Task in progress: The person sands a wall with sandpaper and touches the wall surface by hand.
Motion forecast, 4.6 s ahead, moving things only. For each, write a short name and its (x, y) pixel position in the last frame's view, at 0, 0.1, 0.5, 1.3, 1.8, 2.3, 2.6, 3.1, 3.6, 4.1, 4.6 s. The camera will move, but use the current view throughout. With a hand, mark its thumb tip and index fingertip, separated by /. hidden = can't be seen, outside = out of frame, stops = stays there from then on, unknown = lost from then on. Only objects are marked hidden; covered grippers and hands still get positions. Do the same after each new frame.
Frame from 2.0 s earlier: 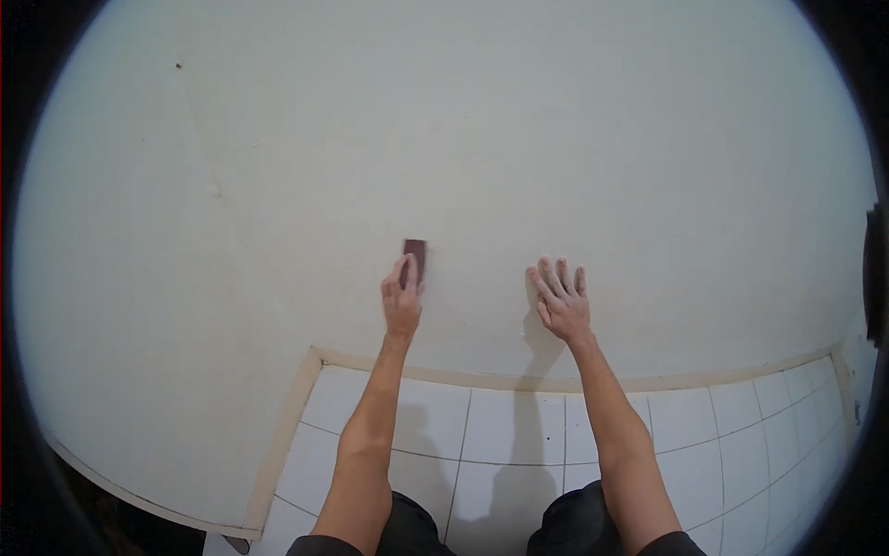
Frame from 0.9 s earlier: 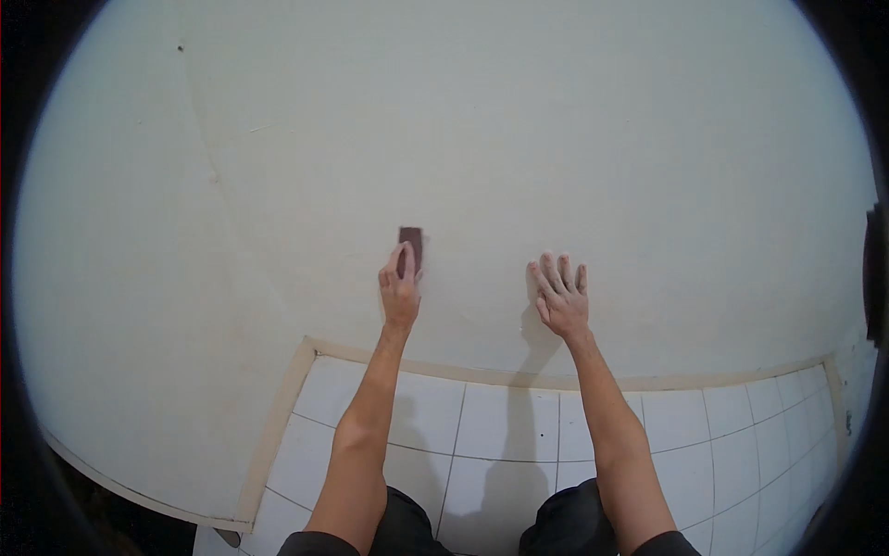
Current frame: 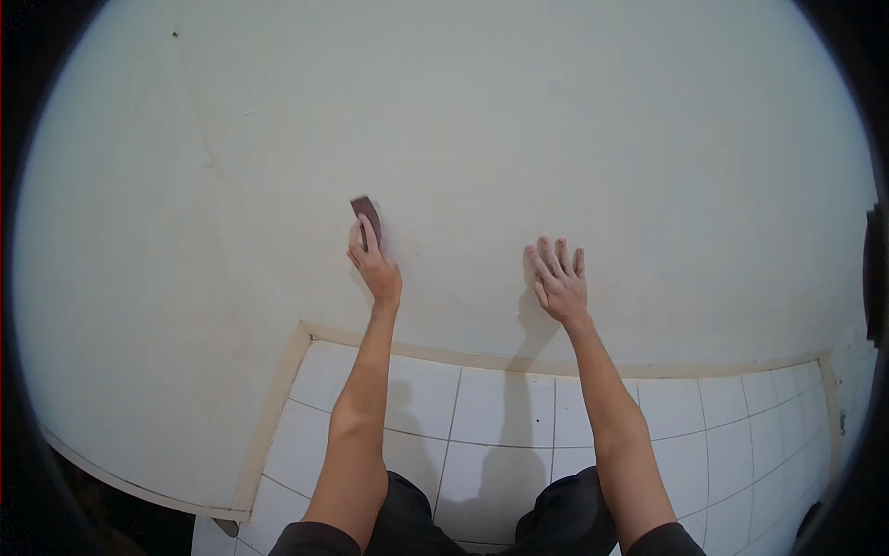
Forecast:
dark reddish-brown sandpaper: (368, 220) (393, 238) (377, 216) (388, 228) (391, 245) (391, 234) (405, 198) (419, 201) (422, 224) (400, 231) (383, 230)
left hand: (385, 237)/(368, 213) (400, 254)/(390, 228) (399, 236)/(382, 209) (403, 247)/(384, 222) (397, 262)/(389, 235) (402, 250)/(390, 226) (406, 225)/(398, 196) (418, 225)/(412, 195) (421, 244)/(418, 216) (407, 250)/(401, 222) (395, 244)/(384, 218)

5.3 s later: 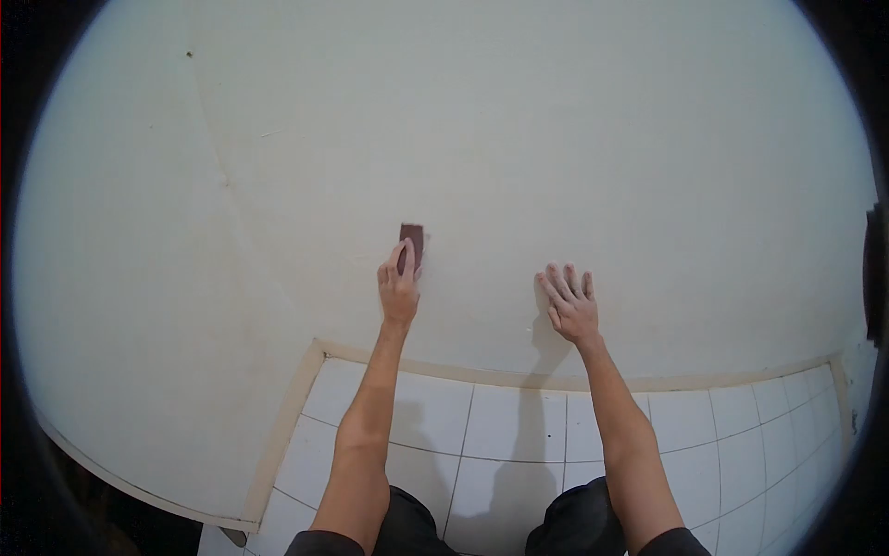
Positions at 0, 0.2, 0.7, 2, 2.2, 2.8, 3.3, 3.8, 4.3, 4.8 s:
dark reddish-brown sandpaper: (411, 249) (411, 222) (403, 212) (398, 236) (406, 248) (399, 227) (410, 243) (422, 256) stops
left hand: (415, 270)/(406, 243) (420, 246)/(407, 216) (418, 236)/(403, 208) (411, 253)/(395, 228) (416, 267)/(405, 241) (414, 246)/(397, 219) (418, 259)/(406, 232) (429, 272)/(419, 246) stops

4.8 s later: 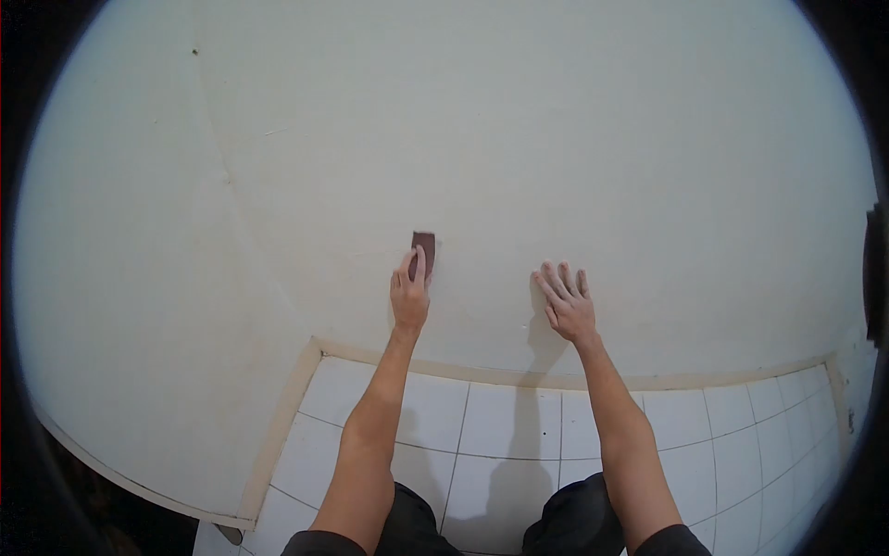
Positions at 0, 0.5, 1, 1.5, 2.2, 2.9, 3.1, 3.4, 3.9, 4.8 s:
dark reddish-brown sandpaper: (422, 256) (416, 243) (399, 229) (395, 219) (412, 253) (408, 226) (412, 228) (416, 240) (420, 243) (409, 236)
left hand: (424, 269)/(418, 243) (424, 261)/(413, 234) (415, 249)/(395, 222) (414, 241)/(391, 216) (421, 269)/(408, 242) (421, 250)/(406, 221) (427, 250)/(410, 224) (423, 263)/(412, 237) (426, 260)/(415, 236) (420, 256)/(406, 233)

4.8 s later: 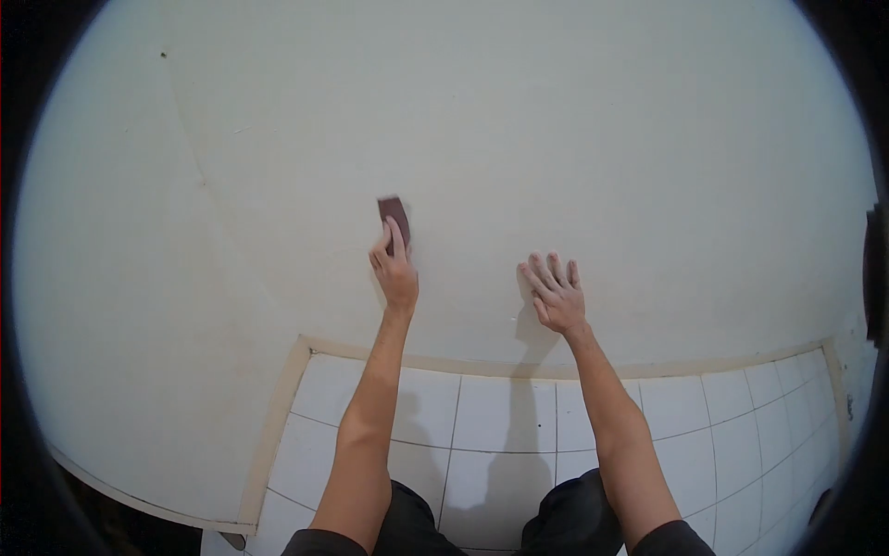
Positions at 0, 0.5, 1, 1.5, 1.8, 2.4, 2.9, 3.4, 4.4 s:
dark reddish-brown sandpaper: (396, 224) (410, 216) (403, 181) (409, 187) (490, 210) (503, 224) (497, 258) (504, 251) (505, 251)
left hand: (407, 245)/(392, 220) (420, 237)/(406, 210) (422, 210)/(403, 180) (428, 217)/(414, 184) (473, 242)/(479, 213) (462, 259)/(450, 200) (463, 265)/(426, 199) (444, 241)/(427, 205) (456, 245)/(429, 202)

